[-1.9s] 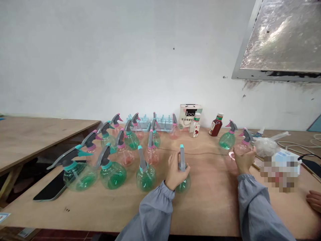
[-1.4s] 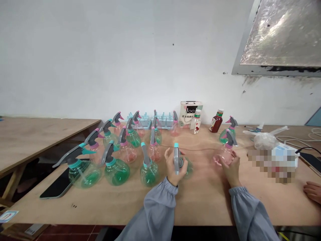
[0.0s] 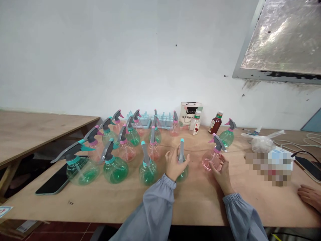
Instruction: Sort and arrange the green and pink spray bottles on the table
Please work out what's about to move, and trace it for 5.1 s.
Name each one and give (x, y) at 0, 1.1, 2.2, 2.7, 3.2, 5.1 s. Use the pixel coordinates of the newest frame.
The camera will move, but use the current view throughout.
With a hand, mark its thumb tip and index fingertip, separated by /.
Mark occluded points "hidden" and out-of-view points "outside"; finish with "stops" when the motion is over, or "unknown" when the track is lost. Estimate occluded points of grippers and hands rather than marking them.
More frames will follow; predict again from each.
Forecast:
green spray bottle with teal collar: (182, 167) (184, 163) (174, 136) stops
pink spray bottle with pink collar: (213, 159) (212, 159) (204, 165) (183, 173) (180, 178) (176, 152)
green spray bottle with pink collar: (227, 137) (227, 137) (227, 137) (227, 137) (226, 137) (207, 171)
left hand: (186, 156)/(182, 147) (187, 168)/(179, 154) (214, 168)/(202, 144) (185, 153)/(184, 157) (187, 159)/(185, 157) (181, 153)/(173, 144)
right hand: (210, 163)/(219, 155) (209, 163)/(218, 154) (195, 179)/(198, 163) (229, 133)/(236, 135) (224, 130)/(232, 133) (202, 158)/(204, 147)

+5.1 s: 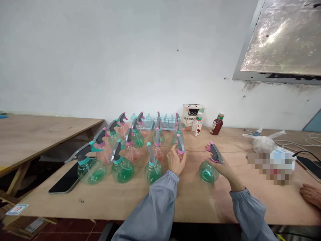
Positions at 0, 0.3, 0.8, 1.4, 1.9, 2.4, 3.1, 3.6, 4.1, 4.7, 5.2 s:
pink spray bottle with pink collar: (180, 153) (179, 152) (180, 152) (180, 152) (180, 152) (180, 152) (180, 152) (182, 154) (185, 156) (188, 158) (187, 157)
green spray bottle with pink collar: (210, 169) (203, 169) (196, 184) (199, 184) (199, 182) (212, 172) (218, 167) (227, 143) (224, 136) stops
left hand: (184, 153)/(176, 145) (186, 155)/(174, 145) (186, 156)/(174, 146) (186, 155)/(174, 147) (186, 155)/(174, 146) (186, 156)/(175, 147) (186, 156)/(175, 147) (188, 158)/(177, 149) (191, 163)/(181, 151) (193, 164)/(185, 153) (191, 161)/(184, 152)
right hand: (204, 158)/(206, 147) (203, 155)/(201, 149) (196, 162)/(194, 159) (202, 160)/(201, 159) (200, 161)/(200, 159) (214, 152)/(211, 148) (211, 169)/(226, 159) (222, 142)/(234, 144) (222, 137)/(232, 142) (216, 149)/(215, 157) (210, 151)/(209, 157)

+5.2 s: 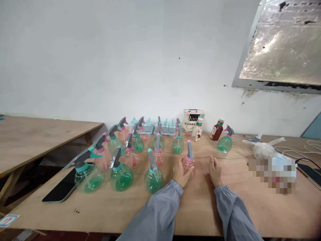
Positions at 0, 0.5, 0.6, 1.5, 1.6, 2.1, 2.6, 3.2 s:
green spray bottle with teal collar: (178, 143) (178, 143) (179, 144) (181, 157) stops
pink spray bottle with pink collar: (188, 163) (198, 178) (200, 178) (200, 178) (200, 182) (198, 182) (197, 183) (203, 189)
left hand: (192, 168)/(184, 158) (195, 172)/(186, 158) (183, 150)/(175, 143) (188, 163)/(179, 152) (188, 163)/(178, 152) (190, 163)/(180, 153) (189, 163)/(181, 153) (187, 162)/(177, 152)
right hand: (211, 157)/(210, 164) (195, 161)/(195, 149) (199, 160)/(198, 151) (210, 154)/(205, 151) (211, 155)/(204, 150) (206, 157)/(202, 152) (205, 157)/(201, 154) (208, 162)/(207, 160)

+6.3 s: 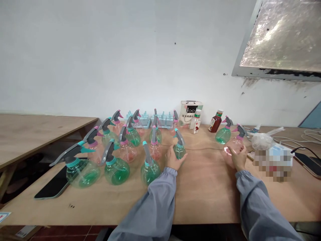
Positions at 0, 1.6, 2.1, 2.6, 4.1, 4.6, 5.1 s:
green spray bottle with teal collar: (179, 149) (200, 178) (187, 176) (193, 180) (255, 172) (253, 163) (251, 156)
pink spray bottle with pink collar: (175, 125) (187, 141) hidden hidden (182, 150) stops
left hand: (185, 154)/(175, 145) (190, 144)/(184, 134) unknown

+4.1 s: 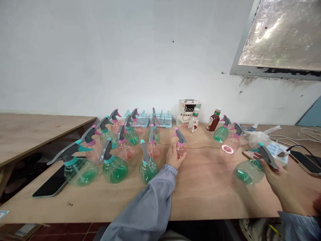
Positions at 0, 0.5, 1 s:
green spray bottle with teal collar: (251, 169) (249, 161) (248, 154)

